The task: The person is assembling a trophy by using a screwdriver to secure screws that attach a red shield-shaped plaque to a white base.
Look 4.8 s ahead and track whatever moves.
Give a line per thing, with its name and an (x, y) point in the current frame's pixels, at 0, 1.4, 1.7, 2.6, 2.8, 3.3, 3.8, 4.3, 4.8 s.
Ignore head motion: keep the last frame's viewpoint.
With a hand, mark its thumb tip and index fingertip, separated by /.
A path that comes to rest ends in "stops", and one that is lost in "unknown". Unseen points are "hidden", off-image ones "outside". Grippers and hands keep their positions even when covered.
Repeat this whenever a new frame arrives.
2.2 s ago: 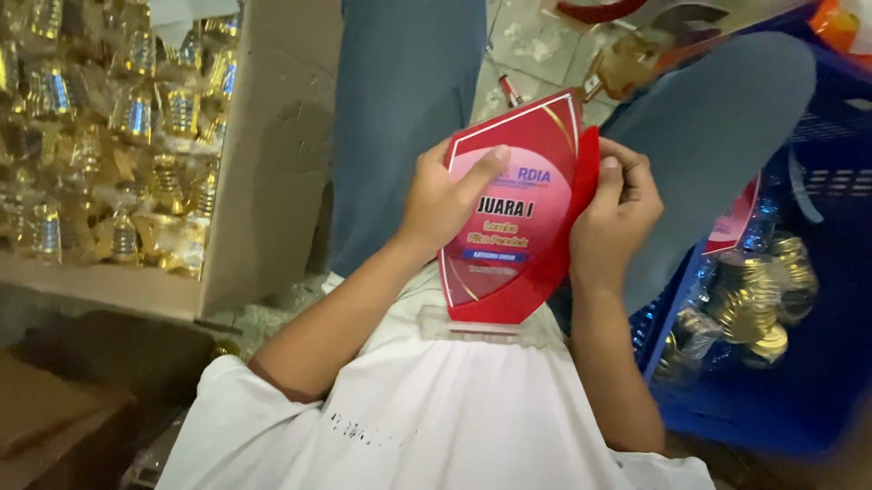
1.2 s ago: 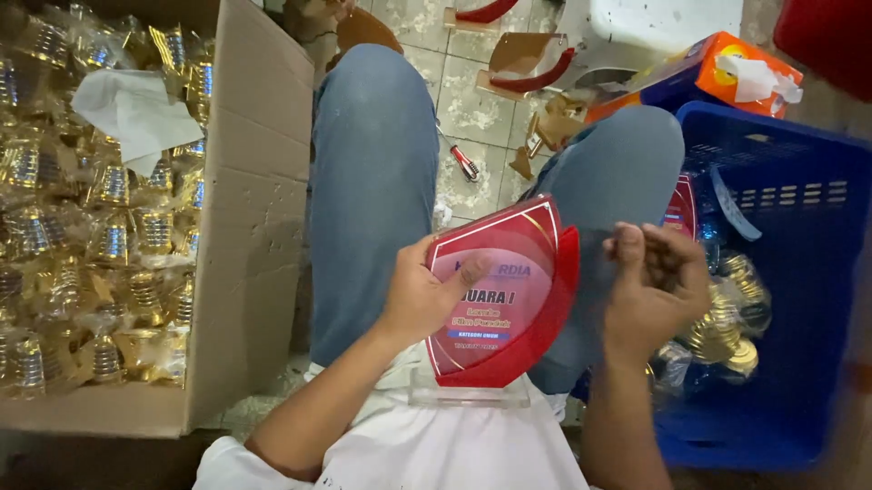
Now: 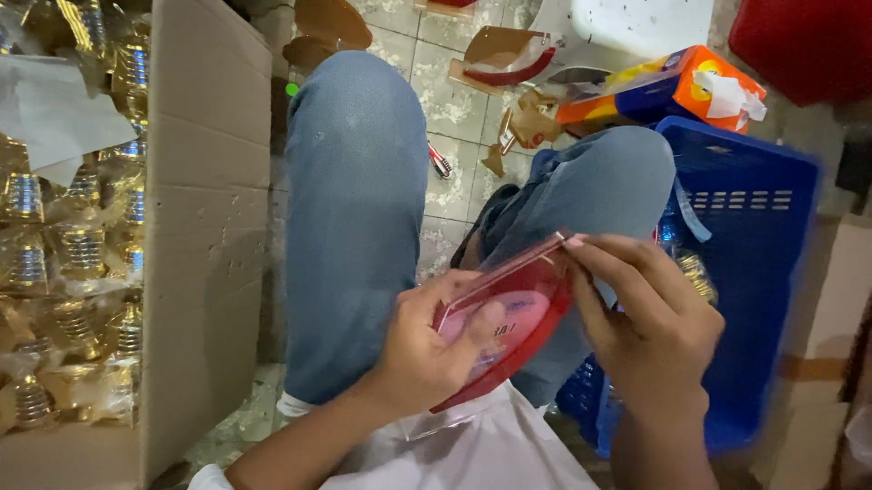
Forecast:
red shield-shaped trophy plaque with clear base: (501, 324) (520, 307) (515, 296) (509, 277) (508, 277) (508, 274) (506, 275) (508, 281) (506, 274)
small silver screw: (563, 244) (585, 235) (582, 224) (575, 210) (575, 211) (577, 221) (576, 208) (576, 218) (573, 207)
left hand: (495, 317)/(496, 290) (509, 277)/(566, 231) (500, 270)/(558, 224) (494, 256)/(550, 207) (496, 250)/(551, 205) (500, 250)/(556, 210) (500, 251)/(557, 209) (500, 247)/(556, 210) (498, 257)/(556, 210)
right hand: (570, 271)/(573, 243) (583, 253)/(598, 234) (587, 247)/(590, 223) (582, 226)/(585, 205) (582, 229)/(584, 208) (572, 226)/(588, 221) (587, 229)/(596, 216) (593, 236)/(585, 217) (587, 232)/(598, 210)

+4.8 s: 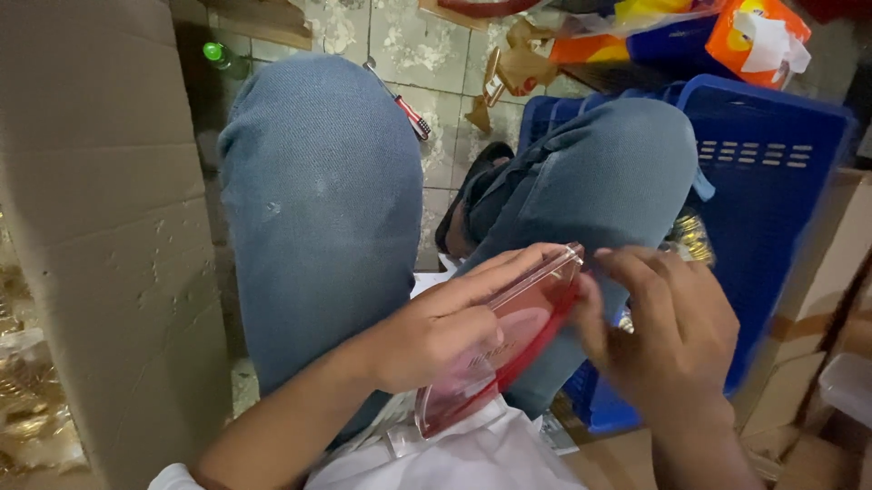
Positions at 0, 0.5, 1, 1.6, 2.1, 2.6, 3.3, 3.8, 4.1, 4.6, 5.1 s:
red shield-shaped trophy plaque with clear base: (497, 343) (496, 342) (496, 348) (489, 385) (429, 400) (347, 380) (347, 372) (346, 362) (347, 356) (349, 354) (353, 366)
small silver screw: (578, 260) (573, 254) (571, 256) (564, 283) (458, 268) (350, 257) (344, 257) (347, 243) (350, 229) (348, 229) (355, 240)
left hand: (489, 328)/(556, 254) (490, 322)/(557, 254) (491, 326)/(547, 253) (477, 357)/(544, 277) (357, 436)/(435, 299) (364, 477)/(275, 406) (286, 468)/(277, 425) (296, 450)/(271, 406) (297, 445)/(275, 403) (309, 439)/(287, 400) (312, 454)/(301, 417)
right hand: (590, 274)/(606, 256) (582, 272)/(585, 257) (576, 271)/(582, 251) (569, 296)/(577, 288) (476, 371)/(476, 311) (397, 373)/(393, 329) (397, 380)/(398, 325) (429, 400)/(434, 351) (433, 390)/(443, 358) (428, 381)/(435, 372) (429, 390)/(443, 369)

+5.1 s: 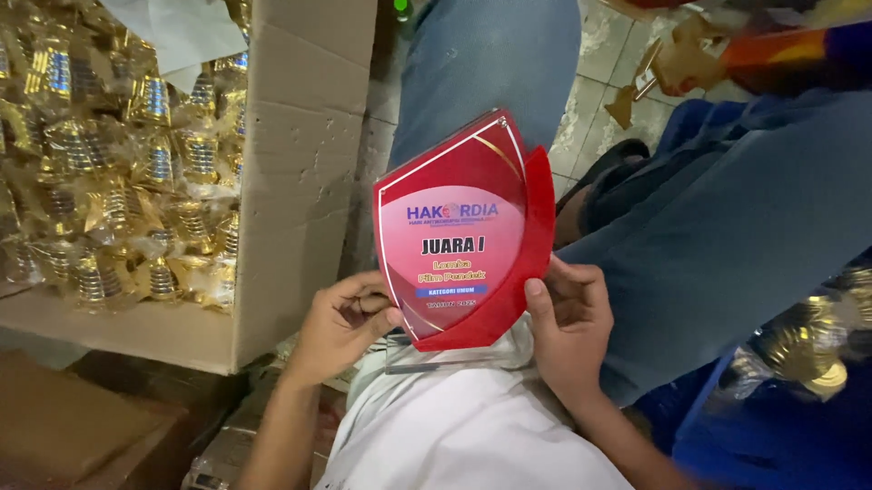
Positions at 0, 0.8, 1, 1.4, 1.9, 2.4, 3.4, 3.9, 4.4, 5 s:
red shield-shaped trophy plaque with clear base: (461, 245) (510, 248) (504, 243) (478, 232) (472, 235) (463, 238) (415, 275) hidden hidden (418, 231)
small silver screw: (500, 121) (551, 97) (548, 98) (517, 105) (503, 111) (484, 116) (403, 187) hidden hidden (426, 104)
left hand: (400, 317)/(399, 284) (448, 367)/(441, 324) (437, 356)/(433, 319) (406, 317)/(404, 290) (404, 320)/(375, 245) (397, 309)/(363, 236) (415, 317)/(396, 297) unknown
right hand: (531, 280)/(547, 269) (536, 259)/(526, 238) (545, 257)/(536, 242) (540, 267)/(544, 257) (525, 274)/(535, 255) (520, 278)/(533, 257) outside (545, 117)/(550, 116) (537, 123)/(541, 126) outside

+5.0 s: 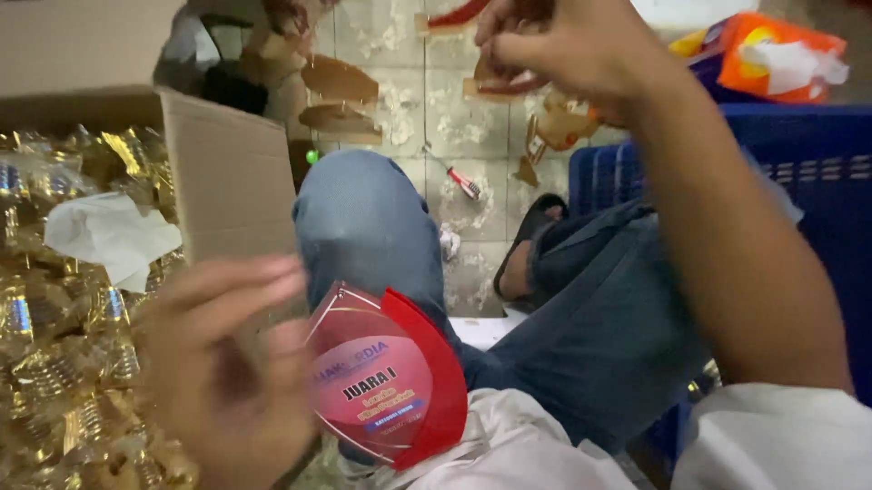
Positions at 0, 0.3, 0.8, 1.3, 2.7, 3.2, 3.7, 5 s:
small silver screw: hidden (444, 232) (427, 249) (416, 293) (417, 396) (412, 429) hidden hidden
left hand: (303, 316)/(288, 286) (452, 292)/(427, 249) (412, 268)/(408, 261) (379, 307)/(377, 298) (380, 426)/(389, 445) (376, 417)/(391, 440) (239, 404)/(237, 401) (387, 439)/(384, 417)
right hand: (494, 63)/(481, 48) (466, 239)/(457, 215) (446, 256)/(430, 236) (441, 293)/(455, 290) (452, 418)/(449, 403) (443, 442)/(433, 434) (422, 305)/(415, 298) (427, 426)/(424, 413)

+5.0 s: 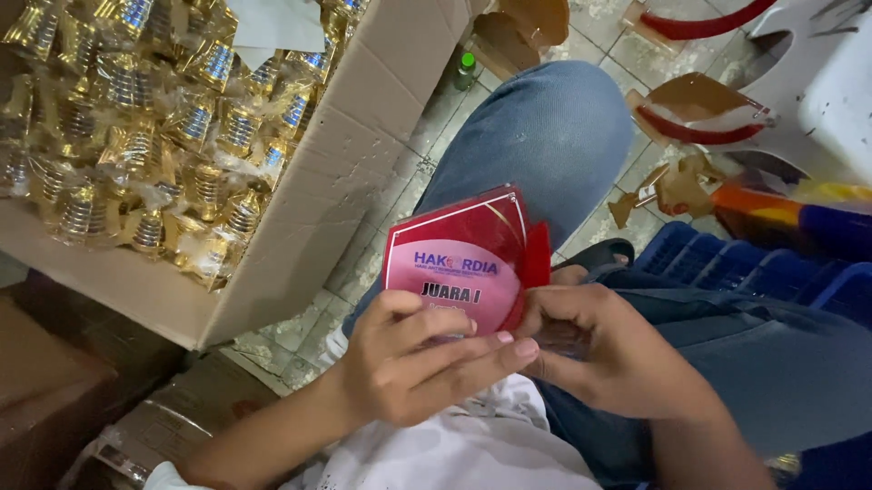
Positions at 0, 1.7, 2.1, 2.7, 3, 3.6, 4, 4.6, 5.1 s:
red shield-shaped trophy plaque with clear base: (459, 283) (564, 458) (597, 468) (620, 365) (658, 381) (652, 370) (654, 367) (666, 357) (674, 385)
small silver screw: (511, 196) (552, 228) (521, 248) (620, 243) (687, 278) (680, 263) (664, 263) (663, 266) (670, 287)
small silver screw: hidden hidden (645, 322) (679, 346) (692, 355) (712, 369) (702, 366) hidden hidden
right hand: (515, 370)/(527, 359) (648, 318)/(602, 333) (633, 329)/(600, 350) (690, 353)/(675, 360) (716, 379)/(705, 380) (720, 373)/(706, 357) (704, 372)/(700, 357) (689, 368)/(697, 348) (688, 378)/(694, 356)

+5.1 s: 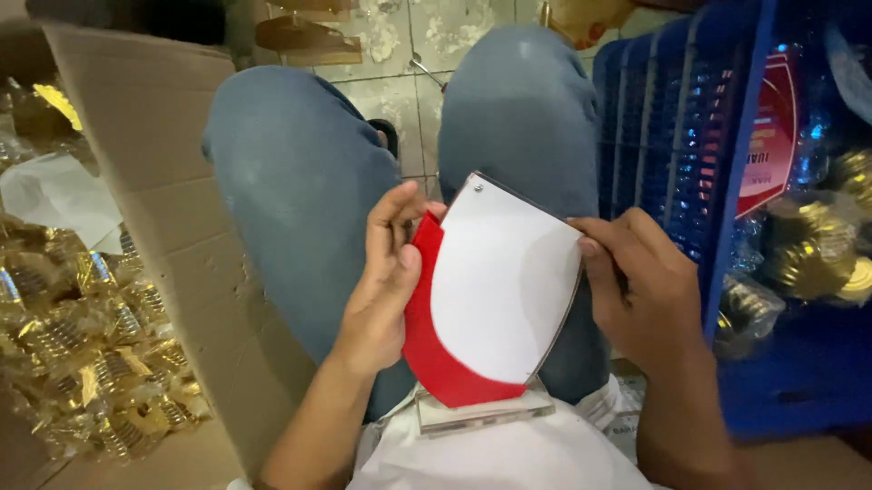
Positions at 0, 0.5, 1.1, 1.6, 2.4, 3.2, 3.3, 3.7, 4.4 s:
red shield-shaped trophy plaque with clear base: (488, 297) (479, 282) (486, 273) (486, 272) (494, 272) (489, 276) (488, 269) (484, 257) (472, 234)
small silver screw: (478, 188) (450, 179) (456, 172) hidden hidden hidden hidden (461, 142) (456, 130)
small silver screw: hidden hidden hidden hidden hidden (572, 215) (571, 208) (570, 203) (558, 183)
left hand: (414, 251)/(417, 190) (393, 254)/(406, 201) (426, 306)/(405, 261) (432, 293)/(387, 244) (436, 279)/(405, 228) (432, 283)/(397, 231) (433, 277)/(397, 225) (434, 266)/(393, 215) (413, 242)/(408, 212)
right hand: (581, 241)/(570, 218) (566, 227)/(559, 214) (571, 224)/(569, 213) (573, 217)/(574, 204) (580, 206)/(576, 193) (575, 212)/(570, 193) (574, 205)/(568, 187) (582, 205)/(565, 177) (565, 182)/(561, 159)

